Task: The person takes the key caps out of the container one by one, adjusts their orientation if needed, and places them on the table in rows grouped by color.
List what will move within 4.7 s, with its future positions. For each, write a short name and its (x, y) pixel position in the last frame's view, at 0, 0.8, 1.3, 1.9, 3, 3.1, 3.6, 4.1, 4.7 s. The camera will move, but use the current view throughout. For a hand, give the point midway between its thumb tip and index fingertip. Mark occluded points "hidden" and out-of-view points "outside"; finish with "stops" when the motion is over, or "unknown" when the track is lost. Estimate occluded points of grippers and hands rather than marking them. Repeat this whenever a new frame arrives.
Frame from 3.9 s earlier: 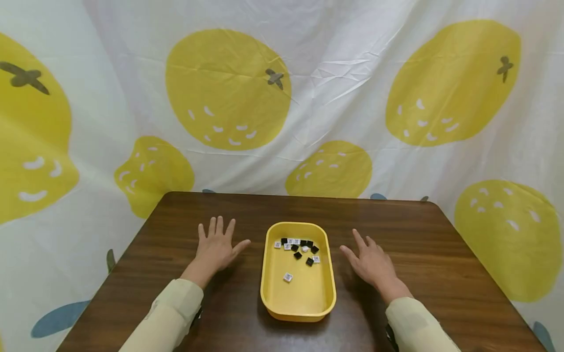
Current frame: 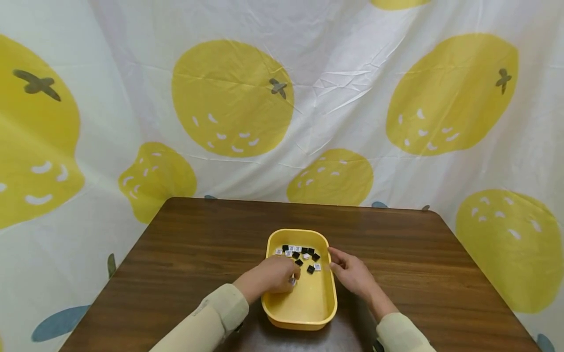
white key cap: (293, 281) (246, 239) (237, 255) (234, 256) hidden hidden (233, 256) stops
left hand: (296, 276) (253, 237) (244, 251) (239, 253) (265, 234) (270, 234) (281, 241) (283, 245) (283, 249)

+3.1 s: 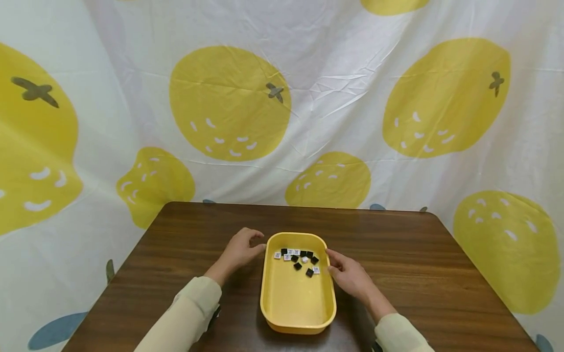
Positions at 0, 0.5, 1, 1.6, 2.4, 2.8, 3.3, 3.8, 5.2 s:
white key cap: (277, 255) (277, 255) (277, 255) hidden hidden (284, 247) (280, 235) (248, 233) (227, 261)
left hand: (268, 238) (280, 244) (282, 249) (282, 252) (283, 257) (288, 244) (285, 232) (255, 231) (231, 258)

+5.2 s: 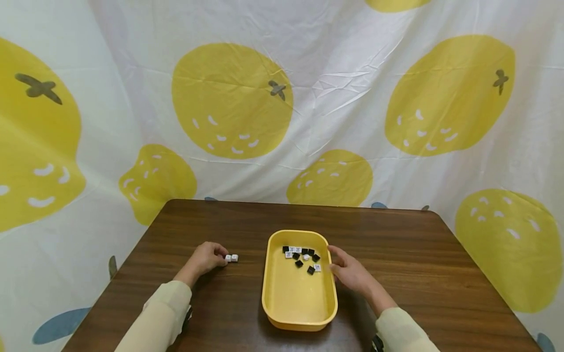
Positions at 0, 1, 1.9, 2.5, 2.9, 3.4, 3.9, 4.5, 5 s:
left hand: (233, 256) (234, 253) (275, 232) (301, 240) (307, 248) (308, 254) (309, 255) (308, 256) (302, 247)

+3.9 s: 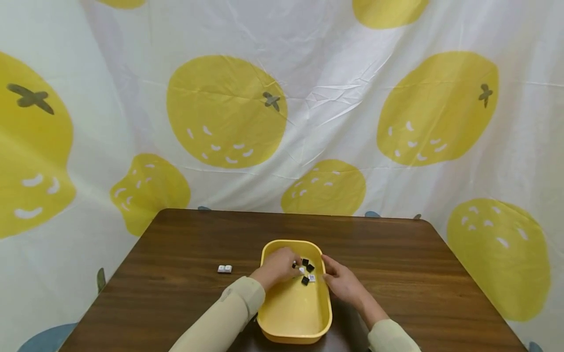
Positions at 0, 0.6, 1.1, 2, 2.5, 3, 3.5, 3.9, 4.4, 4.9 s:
white key cap: (301, 270) (301, 268) (295, 261) (248, 245) (214, 255) (212, 267) stops
left hand: (304, 265) (302, 266) (296, 257) (254, 242) (222, 252) (219, 263) (220, 264) (222, 264) (222, 261) (234, 248)

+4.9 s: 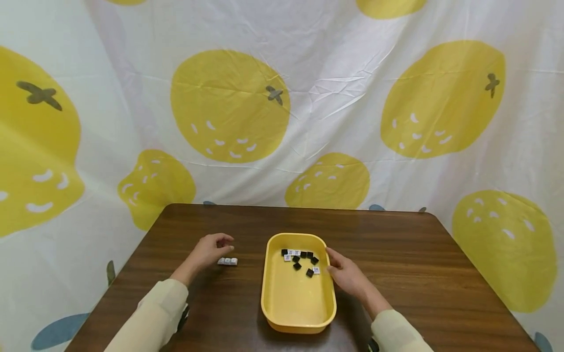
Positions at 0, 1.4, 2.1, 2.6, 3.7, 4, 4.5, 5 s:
white key cap: (316, 271) (316, 271) (316, 273) (315, 275) (302, 264) (302, 262) (301, 259) (296, 252)
left hand: (239, 240) (316, 262) (317, 271) (317, 272) (304, 260) (306, 260) (306, 256) (301, 248)

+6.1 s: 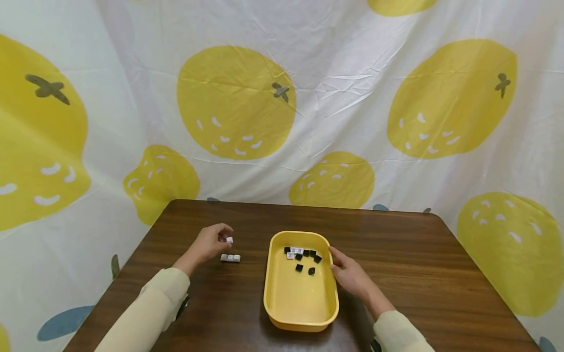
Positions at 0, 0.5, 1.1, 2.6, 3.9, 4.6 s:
white key cap: (229, 240) (215, 255) stops
left hand: (238, 235) (224, 248) (225, 251) (225, 249) (295, 241) (296, 243)

